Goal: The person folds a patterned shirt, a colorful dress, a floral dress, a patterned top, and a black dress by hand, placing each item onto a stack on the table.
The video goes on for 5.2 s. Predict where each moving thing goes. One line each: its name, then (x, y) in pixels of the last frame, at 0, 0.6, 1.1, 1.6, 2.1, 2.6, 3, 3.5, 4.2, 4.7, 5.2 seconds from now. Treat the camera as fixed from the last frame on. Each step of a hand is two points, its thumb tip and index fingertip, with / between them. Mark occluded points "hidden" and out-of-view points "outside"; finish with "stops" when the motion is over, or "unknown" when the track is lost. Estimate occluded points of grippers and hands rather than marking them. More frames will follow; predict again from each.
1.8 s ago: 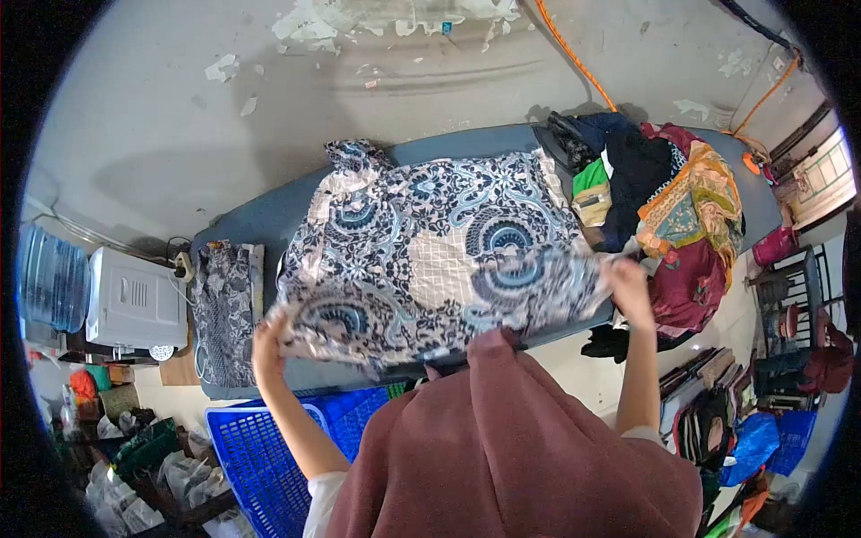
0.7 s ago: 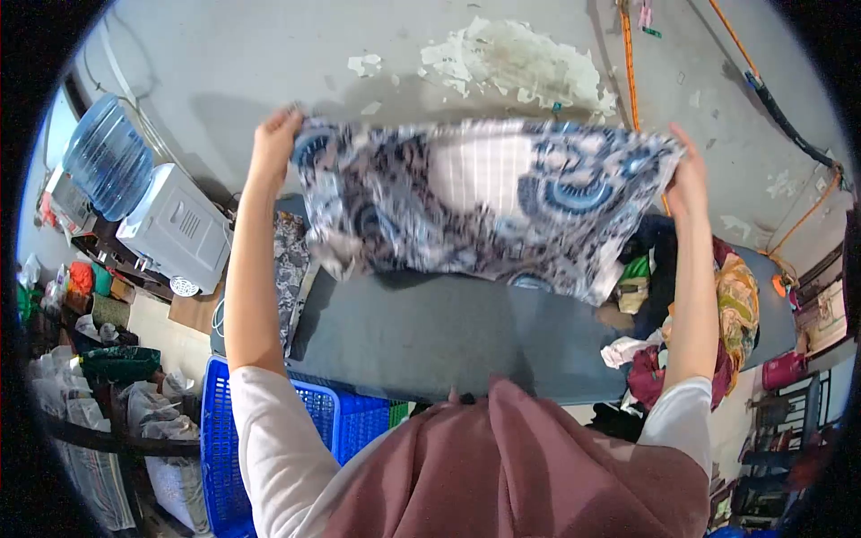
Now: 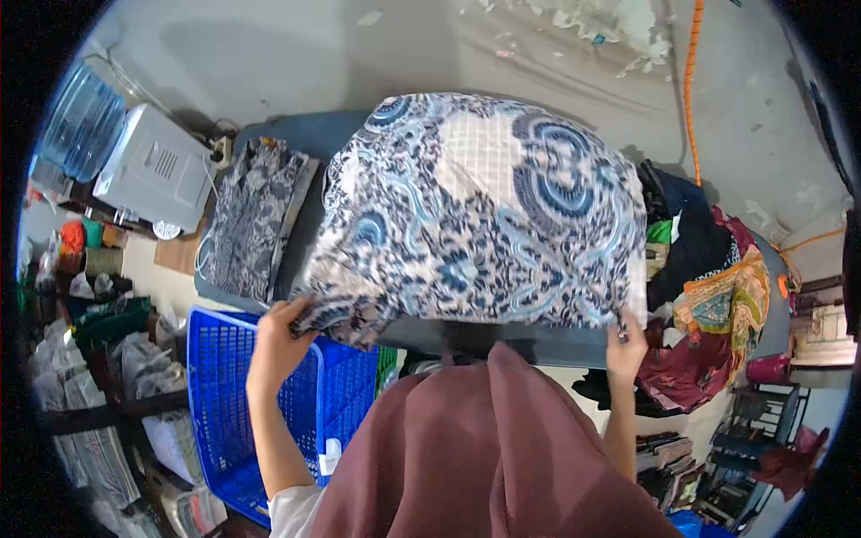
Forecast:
blue and white patterned shirt: (482, 222) (471, 216) (477, 208) (481, 249) (475, 264) (460, 252) (440, 246) (469, 242) (482, 230) (474, 223) (458, 267)
left hand: (313, 335)/(311, 298) (312, 198)/(339, 202) (311, 206)/(306, 220) (335, 256)/(327, 269) (412, 283)/(390, 258) (367, 276)/(344, 258) (345, 233)/(380, 247) (368, 236)/(360, 225) (424, 161)/(403, 152) (400, 142)/(401, 134) (368, 203)/(362, 216)
right hand: (615, 329)/(623, 309) (658, 259)/(649, 247) (646, 246)/(646, 237) (638, 293)/(641, 291) (557, 319)/(570, 294) (525, 278)/(540, 263) (399, 282)/(391, 268) (418, 324)/(413, 289) (578, 217)/(582, 197) (620, 229)/(617, 221) (572, 279)/(588, 268)

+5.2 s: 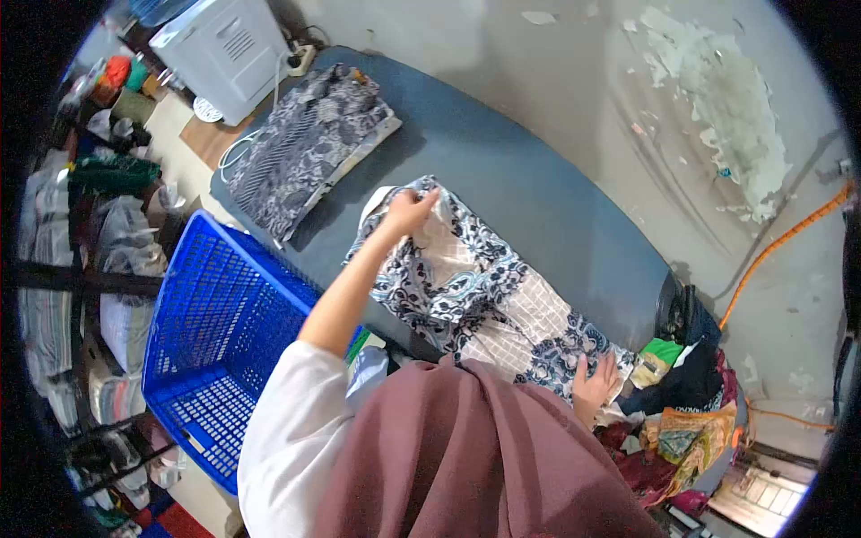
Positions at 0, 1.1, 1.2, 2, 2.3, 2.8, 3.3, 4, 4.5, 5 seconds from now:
blue and white patterned shirt: (491, 303) (446, 271) (456, 270) (470, 310) (517, 345) (490, 359) (366, 457) (465, 389) (514, 331) (483, 268)
left hand: (435, 195)/(420, 202) (441, 194)/(438, 223) (446, 195)/(435, 210) (483, 291)/(483, 252) (476, 292)/(480, 254) (517, 368)/(523, 335) (454, 351)/(472, 335) (421, 315)/(423, 335) (482, 267)/(466, 236) (452, 169)/(440, 170)
right hand: (582, 361)/(599, 357) (525, 267)/(525, 261) (533, 259)/(541, 257) (566, 337)/(588, 332) (592, 387)/(617, 400) (586, 380)/(606, 384) (524, 262)/(517, 246) (529, 257)/(526, 260) (540, 257)/(540, 259) (542, 258)/(546, 255)

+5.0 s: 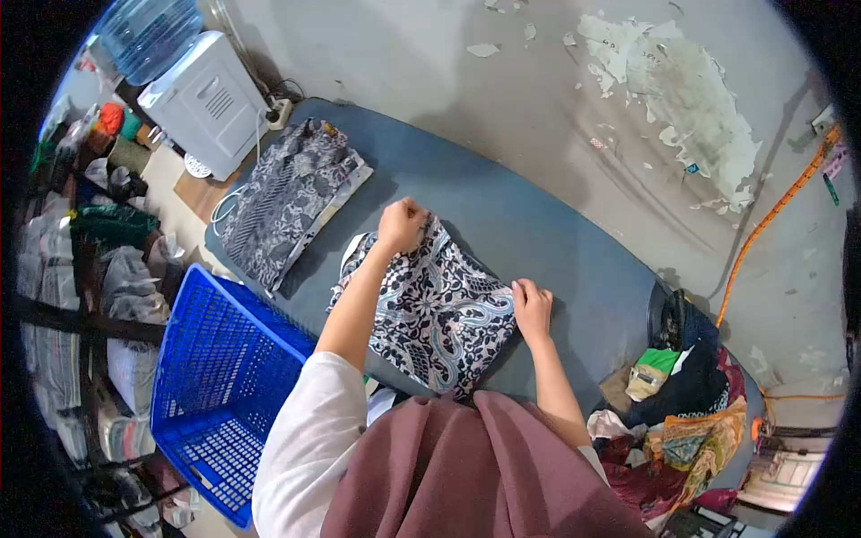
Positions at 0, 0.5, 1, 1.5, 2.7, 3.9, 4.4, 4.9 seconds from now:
blue and white patterned shirt: (433, 307) (438, 303) (339, 268) (255, 183) (281, 186) (281, 202) stops
orange and green striped dress: (702, 444) (702, 444) (702, 444) (702, 444) (702, 444) (677, 428) (602, 340) (516, 358)
left hand: (421, 211)/(411, 213) (411, 255)/(408, 251) (336, 247)/(381, 247) (228, 167)/(268, 162) (290, 213)/(268, 188) (578, 376)/(587, 374) (513, 265)/(523, 251) (365, 326)/(363, 320)
right hand: (516, 287)/(521, 283) (514, 329)/(513, 327) (297, 346)/(293, 323) (275, 178)/(285, 156) (420, 275)/(431, 259) (640, 493)/(661, 467) (746, 432)/(746, 414) (614, 442)/(603, 449)

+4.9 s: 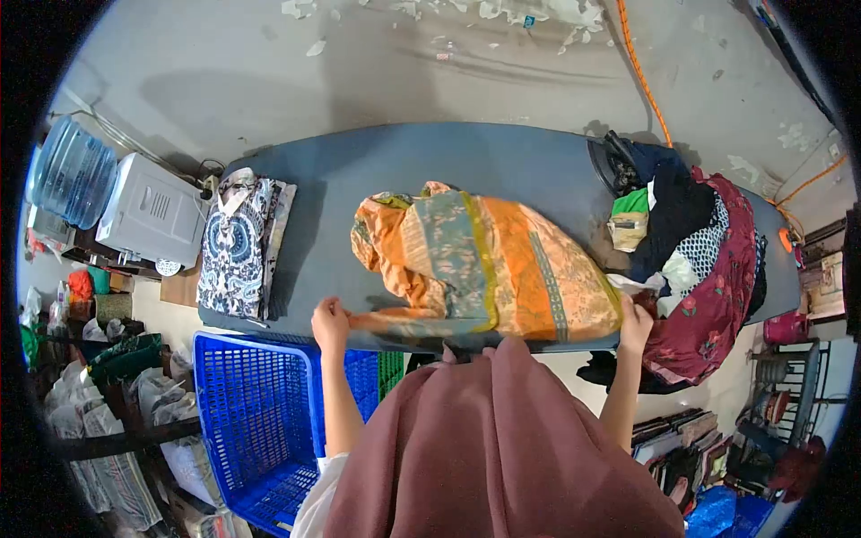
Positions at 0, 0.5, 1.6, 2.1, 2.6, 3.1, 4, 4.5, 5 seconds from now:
orange and green striped dress: (484, 266) (430, 268) (482, 186) (455, 221) (461, 243) (441, 252) (449, 223) (435, 219) (435, 207)
left hand: (339, 303)/(337, 301) (504, 303)/(531, 267) (282, 269)/(283, 257) (381, 282)/(345, 268) (300, 306)/(312, 290) (278, 206)/(292, 201) (321, 353)/(320, 323) (288, 215)/(329, 201) (363, 262)/(354, 263)
right hand: (626, 298)/(621, 311) (521, 316)/(523, 315) (629, 259)/(625, 255) (550, 279)/(560, 273) (670, 278)/(679, 248) (614, 207)/(619, 172) (587, 298)/(588, 295) (601, 213)/(581, 210) (569, 232)/(567, 227)

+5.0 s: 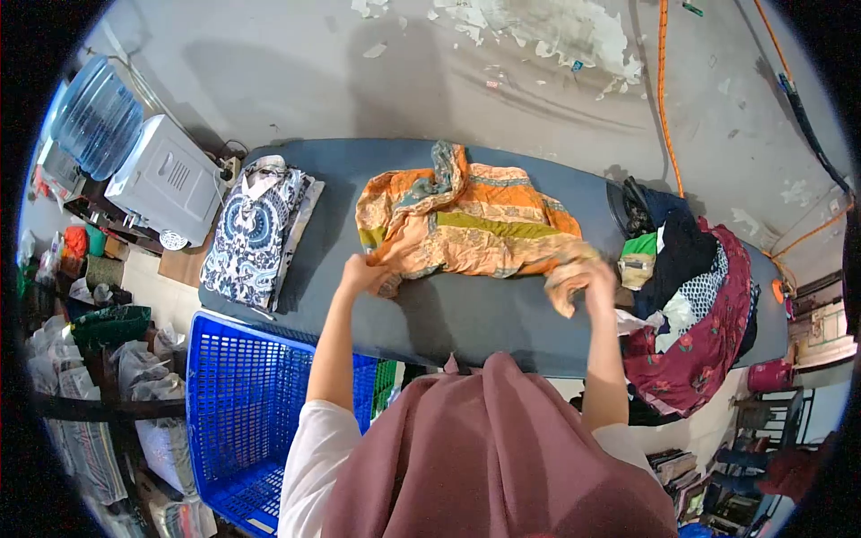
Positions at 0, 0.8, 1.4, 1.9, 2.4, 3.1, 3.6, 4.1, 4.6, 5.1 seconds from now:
orange and green striped dress: (468, 226) (487, 217) (473, 231) (464, 243) (459, 240) (485, 205) (491, 259) (504, 269) (498, 274) (451, 247)
left hand: (386, 269)/(376, 268) (328, 181)/(334, 184) (350, 238)/(347, 248) (347, 240)/(345, 250) (345, 257)/(343, 265) (328, 191)/(324, 205) (368, 270)/(355, 279) (354, 287)/(339, 301) (351, 292)/(338, 298) (412, 293)/(386, 273)
right hand: (586, 265)/(585, 261) (653, 216)/(645, 209) (565, 281)/(573, 283) (584, 243)/(577, 238) (547, 270)/(555, 256) (658, 212)/(656, 209) (600, 286)/(613, 274) (620, 312)/(625, 297) (629, 341)/(635, 321) (446, 157)/(440, 149)

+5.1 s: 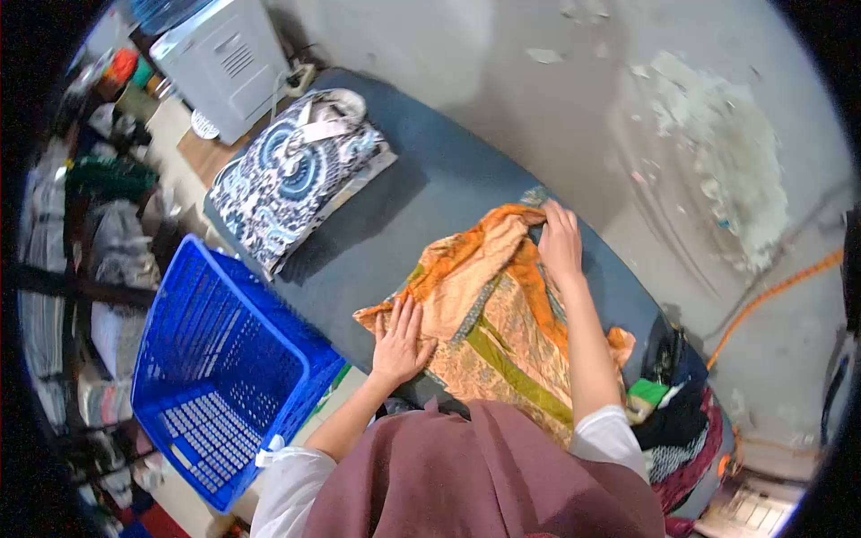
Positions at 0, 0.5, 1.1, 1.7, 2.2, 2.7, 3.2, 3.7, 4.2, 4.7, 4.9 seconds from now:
orange and green striped dress: (498, 323) (486, 312) (528, 369) (533, 372) (521, 351) (518, 372) (492, 368) (484, 357) (499, 372) (513, 384) (521, 391)
left hand: (433, 341)/(416, 305) (432, 340)/(416, 305) (410, 333)/(402, 313) (472, 279)/(468, 262) (500, 219)/(493, 215) (432, 288)/(437, 291) (434, 292)/(429, 284) (439, 270)/(434, 268) (460, 264)/(437, 262) (472, 271)/(457, 258) (505, 362)/(515, 331)
right hand: (548, 224)/(547, 210) (592, 217)/(594, 205) (552, 440)/(566, 429) (607, 387)/(620, 375) (606, 377)/(613, 375) (579, 446)/(590, 444) (546, 362)/(553, 352) (604, 323)/(602, 324) (608, 466)/(611, 449) (580, 457)/(584, 455) (578, 435)/(582, 437)

